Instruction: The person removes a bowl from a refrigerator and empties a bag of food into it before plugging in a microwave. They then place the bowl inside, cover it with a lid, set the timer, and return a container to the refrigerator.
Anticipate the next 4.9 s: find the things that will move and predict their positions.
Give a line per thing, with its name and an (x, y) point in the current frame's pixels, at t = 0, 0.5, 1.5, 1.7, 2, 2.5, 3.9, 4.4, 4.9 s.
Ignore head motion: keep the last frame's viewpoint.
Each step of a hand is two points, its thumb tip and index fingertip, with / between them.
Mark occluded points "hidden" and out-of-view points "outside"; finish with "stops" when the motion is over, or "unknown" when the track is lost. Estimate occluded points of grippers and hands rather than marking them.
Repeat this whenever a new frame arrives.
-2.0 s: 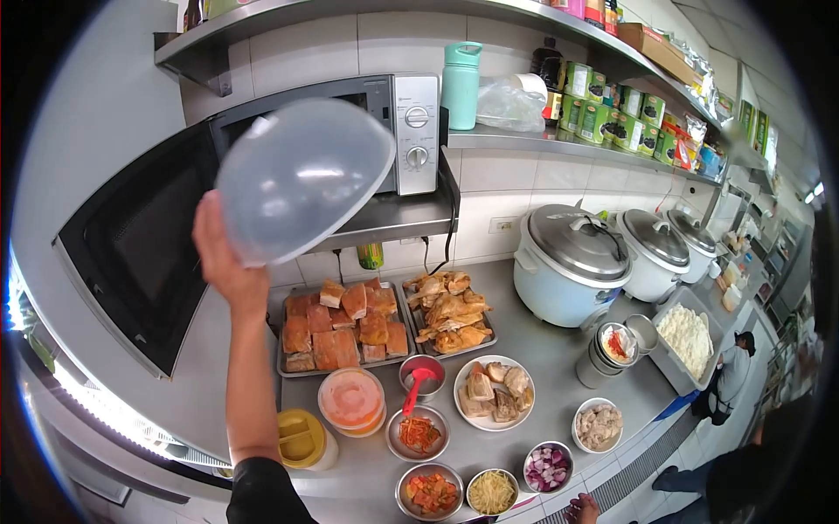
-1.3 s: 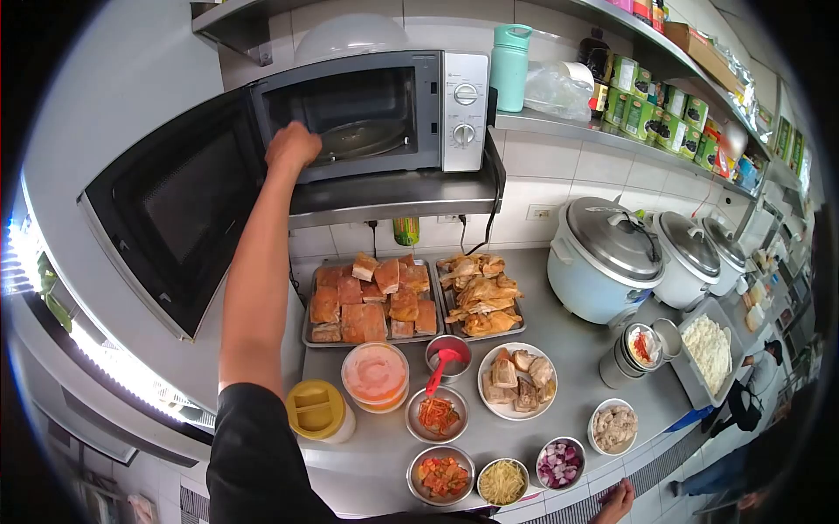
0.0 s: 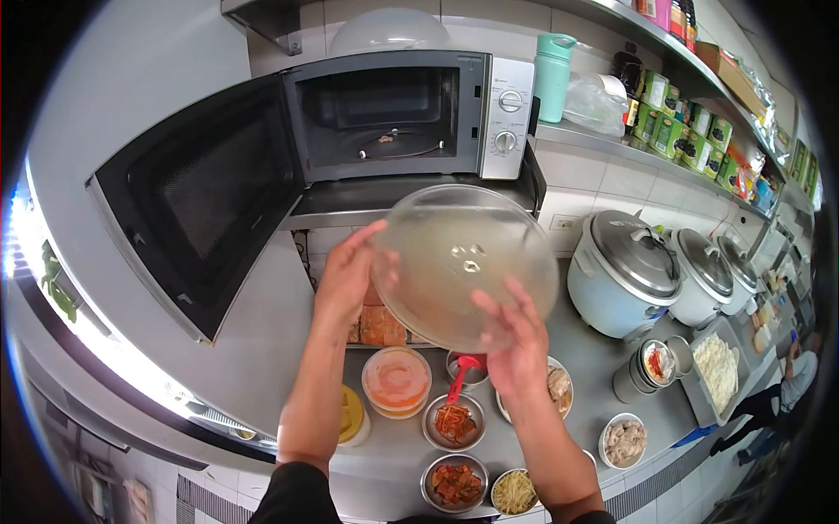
round glass turntable plate: (465, 266) (544, 350) (488, 298) (410, 204) (390, 120) (395, 128) (397, 140) (386, 123) (370, 120)
turntable roller ring: (399, 145) (384, 145) (388, 143) (388, 143) (388, 143) (388, 143) (388, 143) (385, 143) (381, 147)
left hand: (367, 229)/(376, 212) (401, 157)/(385, 150) (413, 338)/(429, 317) (329, 232)/(347, 218) (335, 124)/(343, 127) (346, 127)/(351, 128) (373, 148)/(370, 138) (356, 125)/(345, 124) (347, 126)/(334, 127)
right hand: (512, 303)/(504, 281) (578, 394)/(578, 368) (556, 329)/(540, 305) (530, 305)/(511, 284) (521, 385)/(510, 373) (572, 438)/(566, 433) (513, 403)/(507, 401) (382, 173)/(385, 149) (388, 165)/(400, 151)

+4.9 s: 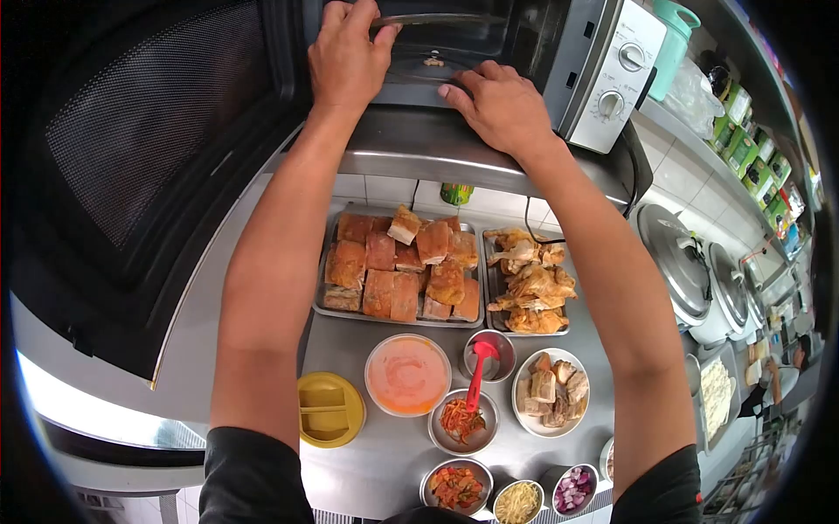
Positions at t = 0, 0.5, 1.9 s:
right hand: (445, 92)/(461, 78) (443, 91)/(451, 75) (514, 24)/(507, 37)

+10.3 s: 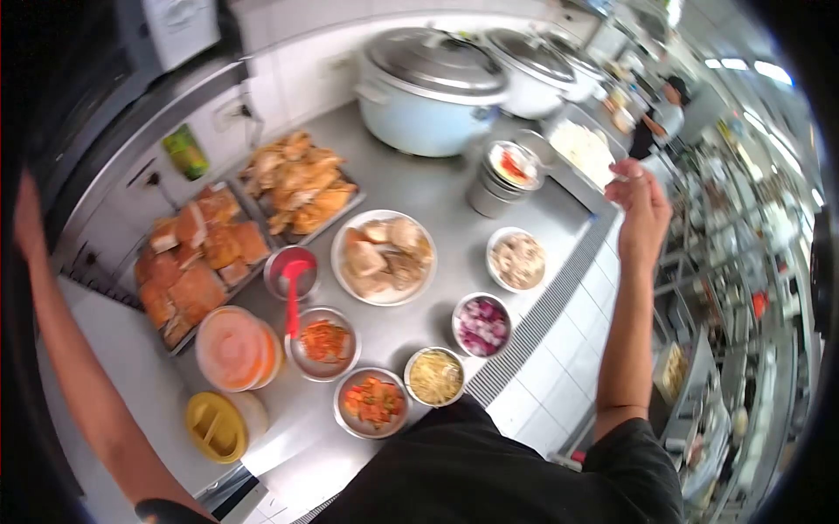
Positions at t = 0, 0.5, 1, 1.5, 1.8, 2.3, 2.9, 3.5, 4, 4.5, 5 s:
white bowl of pale meat: (516, 259) (515, 257) (499, 244) (59, 191) hidden (74, 93) hidden hidden hidden hidden hidden
right hand: (633, 173)/(616, 169) (533, 279)/(528, 275) (548, 246)/(533, 234) (510, 250)/(495, 247) (524, 272)/(512, 268) (537, 302)/(528, 299) (493, 302)/(484, 300) (492, 313)/(482, 310) (498, 325)/(485, 319) (454, 319)/(447, 317) (454, 329)/(446, 326)

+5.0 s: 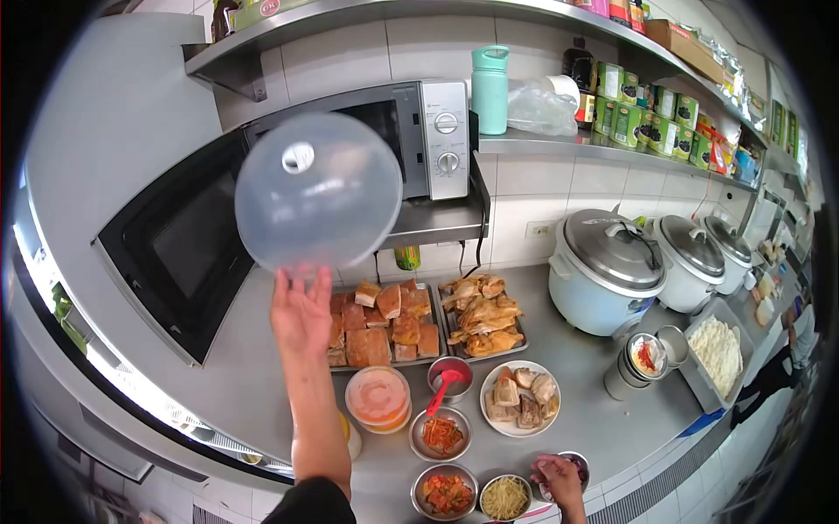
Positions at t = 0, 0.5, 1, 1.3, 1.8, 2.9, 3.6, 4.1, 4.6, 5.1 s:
translucent plastic dome cover: (319, 191) (329, 174) (336, 145) (347, 155) (338, 163) hidden hidden hidden hidden hidden
black microwave door: (181, 242) (181, 242) (181, 242) (181, 242) (187, 243) (333, 157) stops
left hand: (276, 272)/(289, 259) (291, 228)/(306, 224) (307, 166)/(315, 165) (314, 173)/(318, 168) (148, 329)/(136, 315) (455, 171)/(447, 166) (448, 170)/(448, 167) (450, 166)/(449, 164) (505, 287)/(501, 283) (483, 333)/(478, 329)
right hand: (542, 463)/(537, 460) (535, 465)/(530, 461) (536, 469)/(532, 466) (536, 468)/(531, 465) (523, 455)/(518, 451) (544, 476)/(542, 471) (542, 480)/(540, 474) stops

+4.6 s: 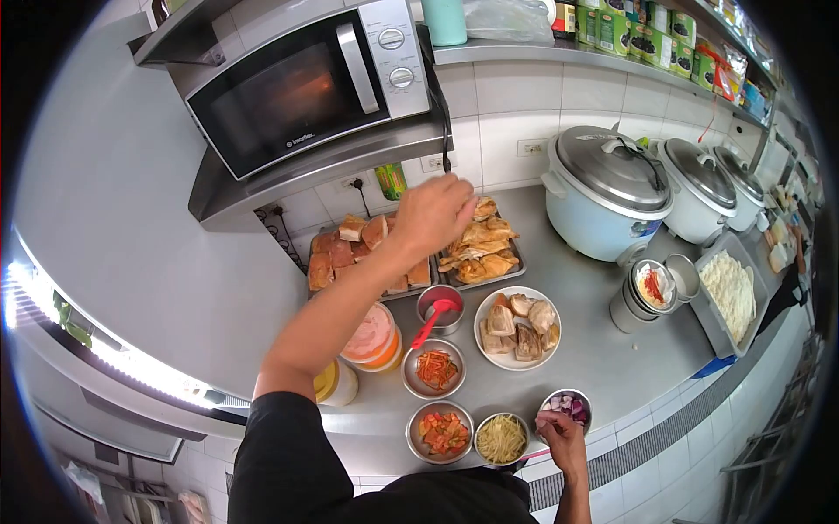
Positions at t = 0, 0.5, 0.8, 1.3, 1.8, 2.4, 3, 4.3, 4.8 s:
left hand: (471, 200)/(465, 195) (451, 255)/(446, 250) (456, 307)/(446, 307) (432, 387)/(420, 396) (436, 384)/(427, 392) (434, 381)/(425, 390) (433, 381)/(425, 391) (422, 382)/(416, 390) (413, 382)/(407, 391)
right hand: (540, 423)/(540, 417) (535, 427)/(535, 420) (546, 424)/(543, 418) (530, 407)/(528, 401) (527, 410)/(524, 403) (524, 410)/(522, 403) (524, 411)/(521, 403) (513, 413)/(513, 406) (565, 391)/(559, 398)

